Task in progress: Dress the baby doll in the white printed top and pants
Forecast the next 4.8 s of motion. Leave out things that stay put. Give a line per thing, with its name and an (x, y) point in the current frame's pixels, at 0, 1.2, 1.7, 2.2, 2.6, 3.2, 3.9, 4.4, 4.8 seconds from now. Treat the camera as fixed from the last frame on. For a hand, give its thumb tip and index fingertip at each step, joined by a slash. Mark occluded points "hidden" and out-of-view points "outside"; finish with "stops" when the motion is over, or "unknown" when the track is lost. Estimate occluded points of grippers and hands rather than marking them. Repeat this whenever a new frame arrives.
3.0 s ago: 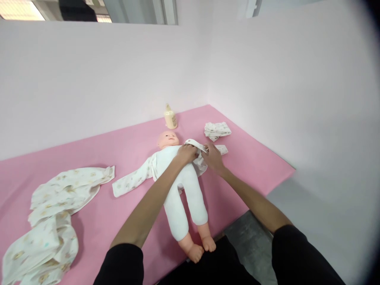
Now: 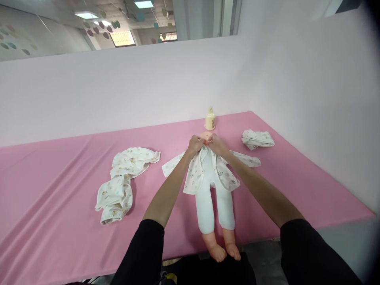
left hand: (204, 141)/(202, 140) (208, 154)/(205, 154) (199, 150)/(200, 150) (205, 153)/(206, 151) (205, 152)/(207, 151) (206, 149)/(210, 151) (205, 146)/(206, 151) stops
right hand: (211, 143)/(209, 141) (216, 152)/(218, 153) (214, 149)/(218, 150) (210, 146)/(213, 152) (209, 150)/(206, 153) (208, 150)/(203, 150) (209, 153)/(202, 147) stops

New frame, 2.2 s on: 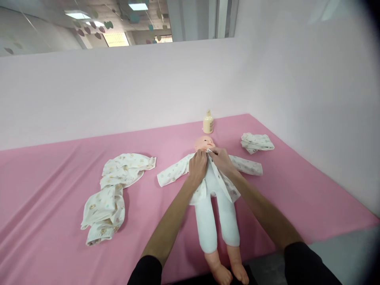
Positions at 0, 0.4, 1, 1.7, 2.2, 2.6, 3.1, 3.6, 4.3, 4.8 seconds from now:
white printed baby top: (211, 174) (209, 177) (208, 177) (206, 178) (207, 177) (207, 176) (208, 175) (201, 174) stops
left hand: (204, 159)/(205, 156) (204, 158)/(206, 156) (205, 155)/(209, 157) (204, 152)/(205, 157) (204, 152)/(206, 155) (203, 153)/(206, 156) (197, 167)/(199, 166) (194, 156)/(196, 151) (193, 160)/(197, 160) (191, 162)/(193, 160)
right hand: (210, 152)/(212, 158) (209, 156)/(206, 159) (208, 156)/(202, 156) (208, 159)/(201, 152) (209, 157)/(205, 152) (208, 158)/(204, 151) (216, 165)/(214, 166) (218, 158)/(215, 161) stops

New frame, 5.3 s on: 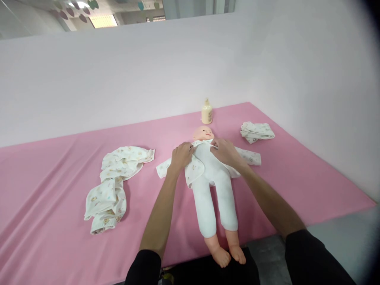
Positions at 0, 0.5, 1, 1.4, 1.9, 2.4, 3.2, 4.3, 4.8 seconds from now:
white printed baby top: (199, 165) (199, 165) (200, 167) (202, 165) (206, 165) stops
left hand: (194, 147)/(192, 151) (197, 150)/(191, 155) (202, 149)/(198, 156) (202, 145)/(202, 151) (205, 144)/(206, 147) (205, 146)/(208, 147) (203, 145)/(206, 146) (208, 148)/(209, 143) (207, 149)/(209, 149)
right hand: (214, 148)/(213, 149) (215, 147)/(216, 148) (217, 147)/(221, 147) (211, 147)/(214, 152) (208, 145)/(210, 151) (208, 146)/(211, 151) unknown

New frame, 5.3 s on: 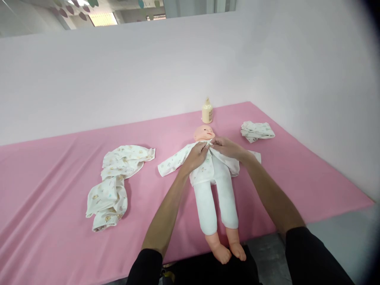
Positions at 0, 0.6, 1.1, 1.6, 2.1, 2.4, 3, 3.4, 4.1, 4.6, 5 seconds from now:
left hand: (209, 144)/(207, 153) (209, 144)/(211, 148) (207, 144)/(211, 148) (207, 147)/(208, 149) (207, 147)/(208, 149) (207, 147)/(209, 145) (207, 149)/(209, 146) (207, 148)/(209, 147) (207, 146)/(209, 148) (207, 147)/(205, 151) (207, 146)/(207, 150)
right hand: (211, 146)/(212, 149) (212, 147)/(214, 150) (214, 147)/(213, 150) (213, 147)/(212, 150) (216, 144)/(214, 145) (216, 143)/(215, 144) (213, 144)/(213, 148) (211, 145)/(218, 151) (208, 143)/(206, 144) stops

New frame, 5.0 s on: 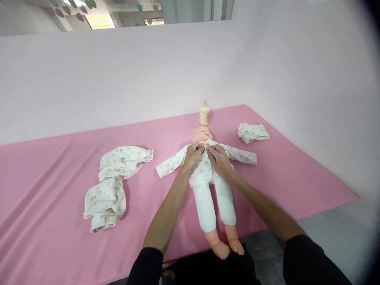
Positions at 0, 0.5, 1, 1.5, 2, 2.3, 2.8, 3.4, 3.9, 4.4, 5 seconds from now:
white printed baby top: (205, 162) (209, 154) stops
left hand: (205, 146)/(205, 151) (208, 155)/(205, 157) (204, 165)/(206, 164) (202, 158)/(202, 155) (205, 156)/(204, 161) (204, 156)/(202, 156) (203, 157)/(204, 156) (207, 160)/(209, 158) (208, 160)/(209, 164) stops
right hand: (208, 152)/(204, 144) (217, 161)/(216, 158) (215, 164)/(216, 160) (216, 164)/(217, 163) (217, 164)/(220, 165) (217, 162)/(219, 166) (216, 162)/(218, 166) (215, 159)/(214, 165) (217, 156)/(212, 159) (215, 160)/(215, 168) (215, 164)/(210, 167)

